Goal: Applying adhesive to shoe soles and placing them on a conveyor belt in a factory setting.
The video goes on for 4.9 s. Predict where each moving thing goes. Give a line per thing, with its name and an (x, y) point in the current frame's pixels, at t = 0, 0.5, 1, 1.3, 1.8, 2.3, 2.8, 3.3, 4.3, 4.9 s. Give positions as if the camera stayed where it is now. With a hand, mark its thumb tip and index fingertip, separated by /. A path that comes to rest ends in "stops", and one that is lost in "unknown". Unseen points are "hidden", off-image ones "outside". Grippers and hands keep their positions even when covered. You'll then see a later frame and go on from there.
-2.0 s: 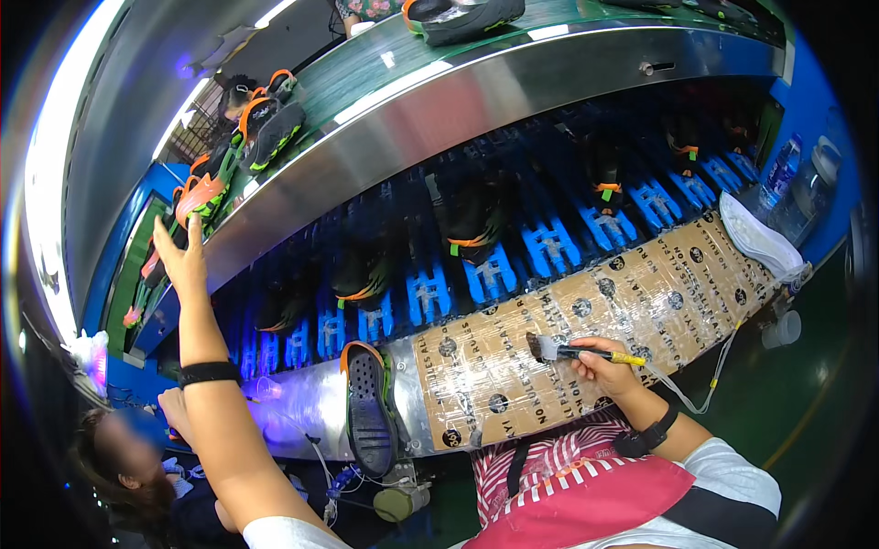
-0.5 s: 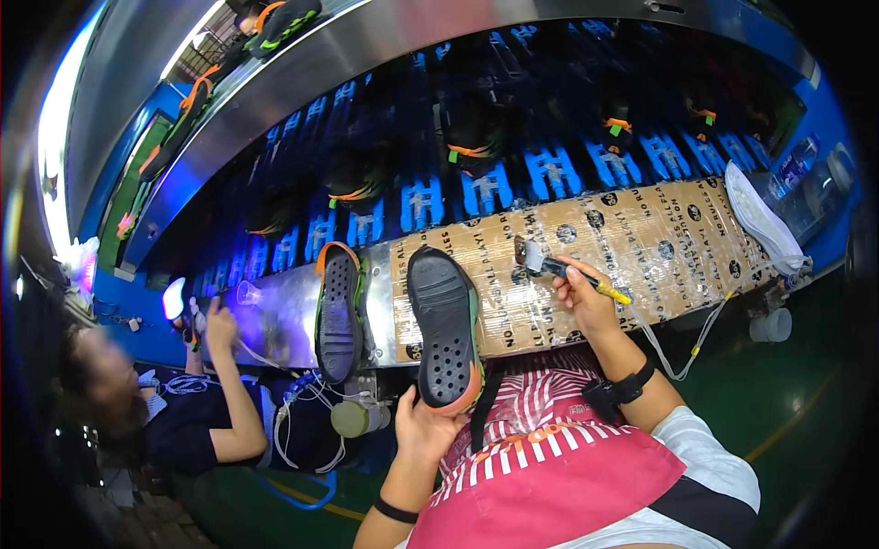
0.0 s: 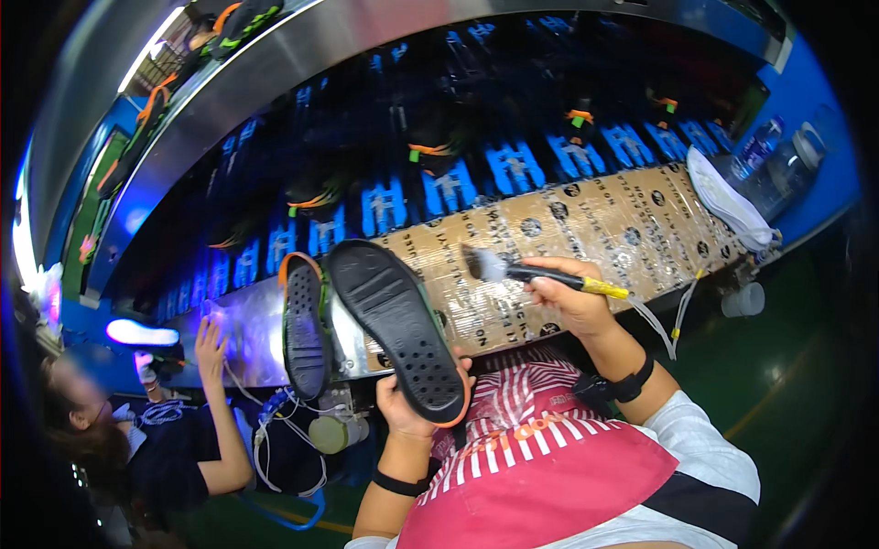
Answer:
glue brush with yellow-taped handle: (543, 276) (449, 345) (431, 365) (435, 392) (426, 381) (437, 421) (442, 400) (453, 421) (465, 414) (468, 409)
black sole with orange heel: (398, 329) (407, 329) (400, 322) (391, 321) (374, 319) (357, 325) (323, 331) (314, 321) (386, 295) (450, 308)
left hand: (390, 367)/(440, 341) (406, 359)/(443, 334) (401, 369)/(437, 345) unknown
right hand: (537, 283)/(523, 263) (436, 342)/(429, 322) (417, 372)/(414, 351) (420, 395)/(411, 378) (423, 389)/(413, 372) (425, 418)/(408, 404) (429, 419)/(413, 400) (437, 429)/(418, 416) (455, 428)/(430, 419) (458, 404)/(435, 403)

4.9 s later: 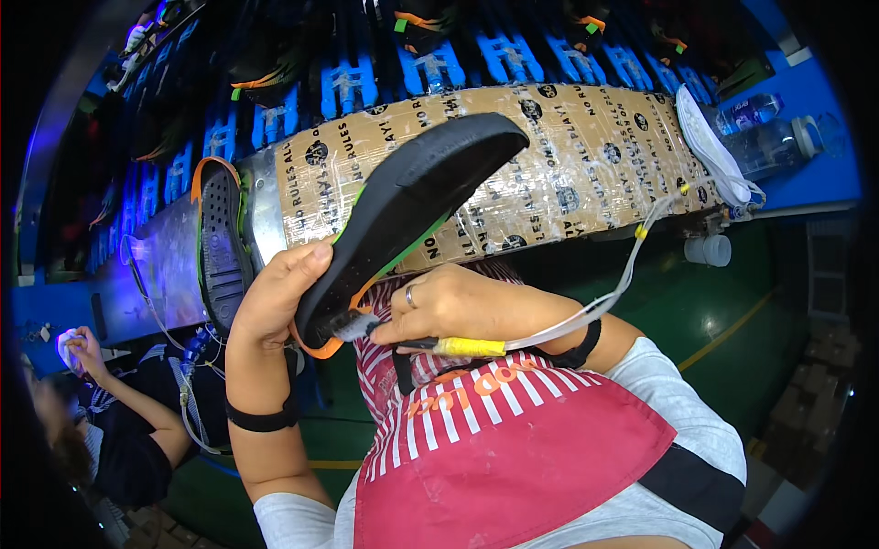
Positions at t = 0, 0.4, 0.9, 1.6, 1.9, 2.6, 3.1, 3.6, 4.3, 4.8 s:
glue brush with yellow-taped handle: (423, 343) (430, 341) (443, 276) (444, 233) (393, 199) (351, 249) (340, 285) (354, 297) (372, 330) (399, 366)
black sole with orange heel: (398, 213) (402, 226) (293, 185) (335, 267) (346, 264) hidden hidden (282, 224) (237, 238) (206, 244)
left hand: (323, 246)/(354, 248) (334, 247)/(361, 259) (266, 242)/(303, 216) (294, 294)/(351, 249) (307, 304)/(367, 255) unknown
right hand: (410, 336)/(381, 337) (415, 342)/(385, 341) (430, 308)/(407, 283) (405, 246)/(391, 223) (363, 203)/(369, 179) (326, 250)/(324, 222) (324, 293)/(316, 264) (332, 317)/(321, 290) (351, 359)/(324, 330) (382, 394)/(353, 372)

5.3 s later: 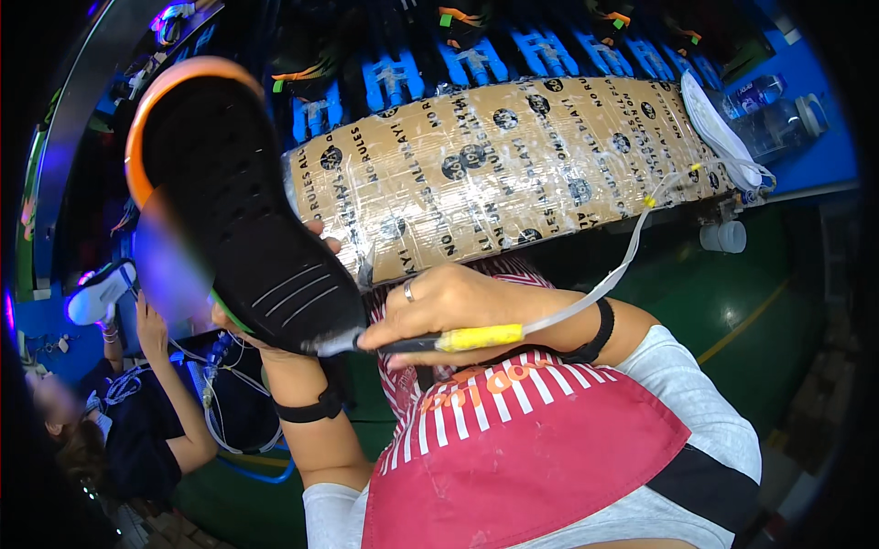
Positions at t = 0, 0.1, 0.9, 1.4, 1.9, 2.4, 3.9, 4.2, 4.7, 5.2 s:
glue brush with yellow-taped handle: (416, 342) (419, 354) (444, 364) (445, 350) (460, 348) (443, 335) (488, 152) (490, 157) (484, 165) (481, 170)
black sole with orange heel: (240, 213) (261, 204) (383, 250) (397, 267) (388, 273) (394, 236) (319, 229) (301, 237) stops
left hand: (211, 319)/(282, 219) (213, 310)/(292, 217) (338, 272)/(343, 219) (348, 241)/(373, 246) (346, 237)/(368, 243) (333, 222)/(363, 220) (293, 298)/(327, 261) (290, 307)/(317, 267) (290, 310)/(316, 280) (289, 315)/(317, 273)
right hand: (404, 372)/(377, 356) (408, 369)/(382, 354) (438, 361)/(405, 361) (444, 348)/(409, 349) (455, 339)/(419, 341) (431, 340)/(404, 336) (479, 159)/(467, 141) (486, 162)/(474, 149) (480, 167)/(468, 155) (472, 175)/(461, 162)

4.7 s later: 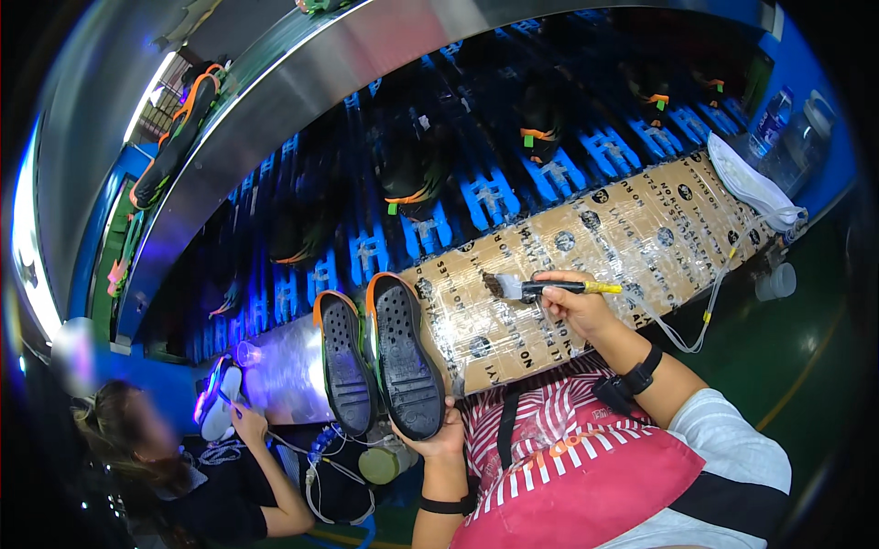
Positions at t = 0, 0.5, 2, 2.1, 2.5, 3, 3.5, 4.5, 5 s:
glue brush with yellow-taped handle: (549, 287) (547, 292) (540, 296) (540, 296) (536, 297) (539, 297) (541, 296) (549, 240) (547, 232)
black sole with orange heel: hidden hidden (122, 224) (122, 224) (122, 224) (128, 198) (138, 167) (406, 379) (466, 350)
left hand: (389, 412)/(413, 388) (389, 415)/(413, 381) (291, 442)/(261, 409) (181, 368)/(156, 338) (161, 187)/(147, 190) (152, 199)/(117, 186) (135, 201)/(129, 215) (385, 504)/(371, 490) (457, 448)/(438, 439)
right hand: (546, 290)/(535, 279) (540, 298)/(530, 286) (533, 304)/(523, 290) (532, 303)/(521, 289) (529, 305)/(519, 289) (532, 305)/(523, 291) (531, 302)/(521, 288) (555, 233)/(532, 226) (540, 222)/(526, 217)

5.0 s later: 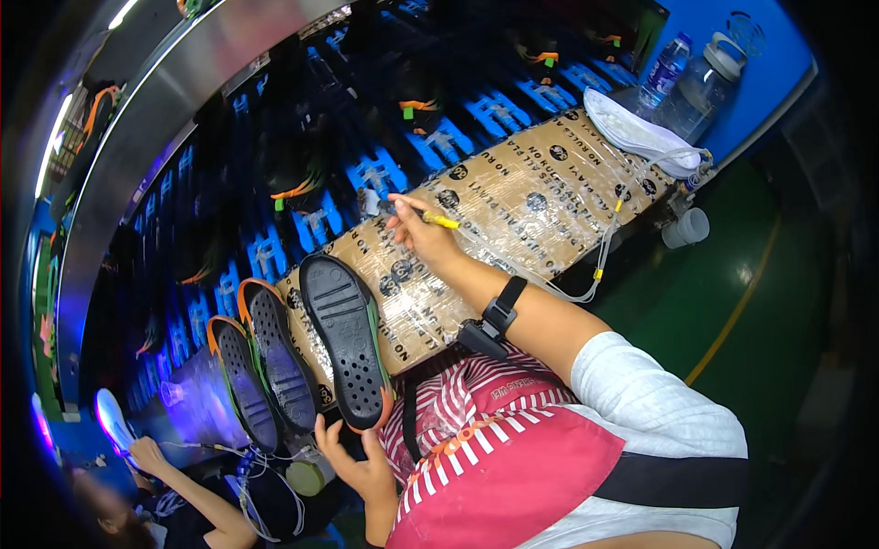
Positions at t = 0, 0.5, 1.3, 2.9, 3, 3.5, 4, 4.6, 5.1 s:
glue brush with yellow-taped handle: (409, 210) (408, 210) (408, 210) hidden (412, 214) (416, 213) (419, 217) (423, 223) (413, 218)
black sole with orange heel: (280, 355) (280, 355) (274, 358) (73, 378) (63, 368) (52, 275) (54, 260) (51, 284) (48, 260)
left hand: (364, 436)/(343, 430) (352, 442)/(345, 434) (322, 411)/(288, 415) unknown

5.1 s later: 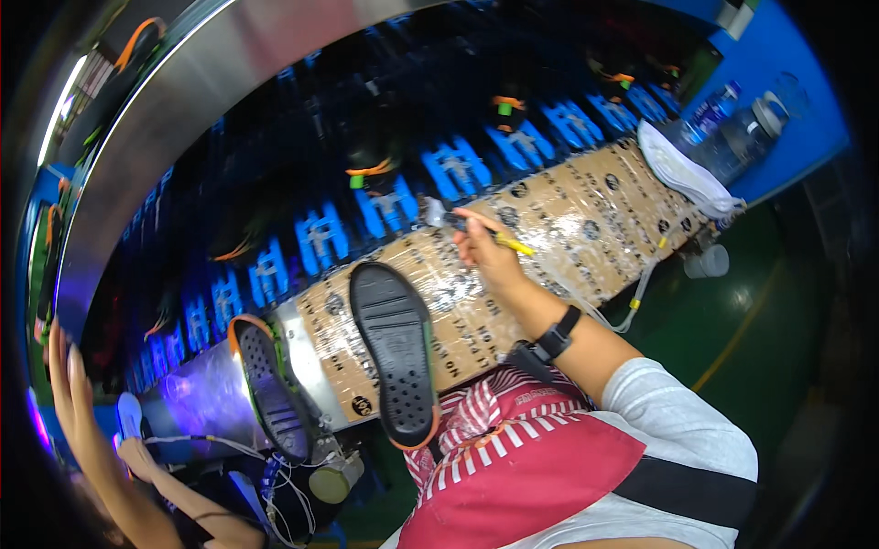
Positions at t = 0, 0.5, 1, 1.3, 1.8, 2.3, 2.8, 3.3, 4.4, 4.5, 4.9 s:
glue brush with yellow-taped handle: (474, 229) (471, 226) (435, 265) (416, 326) (438, 363) (454, 368) (462, 372) (435, 417) (426, 470) (434, 465) (436, 467)
black sole with orange heel: (396, 354) (396, 354) (399, 359) (397, 359) (397, 361) (407, 365) (394, 367) (394, 375) (354, 393) (345, 394) (333, 394)
right hand: (471, 220)/(456, 213) (468, 216)/(450, 211) (426, 263)/(400, 249) (400, 338)/(399, 317) (418, 382)/(411, 362) (438, 383)/(424, 360) (444, 394)/(428, 370) (417, 419)/(412, 401) (420, 468)/(401, 462) (419, 465)/(397, 458) (420, 472)/(403, 463)

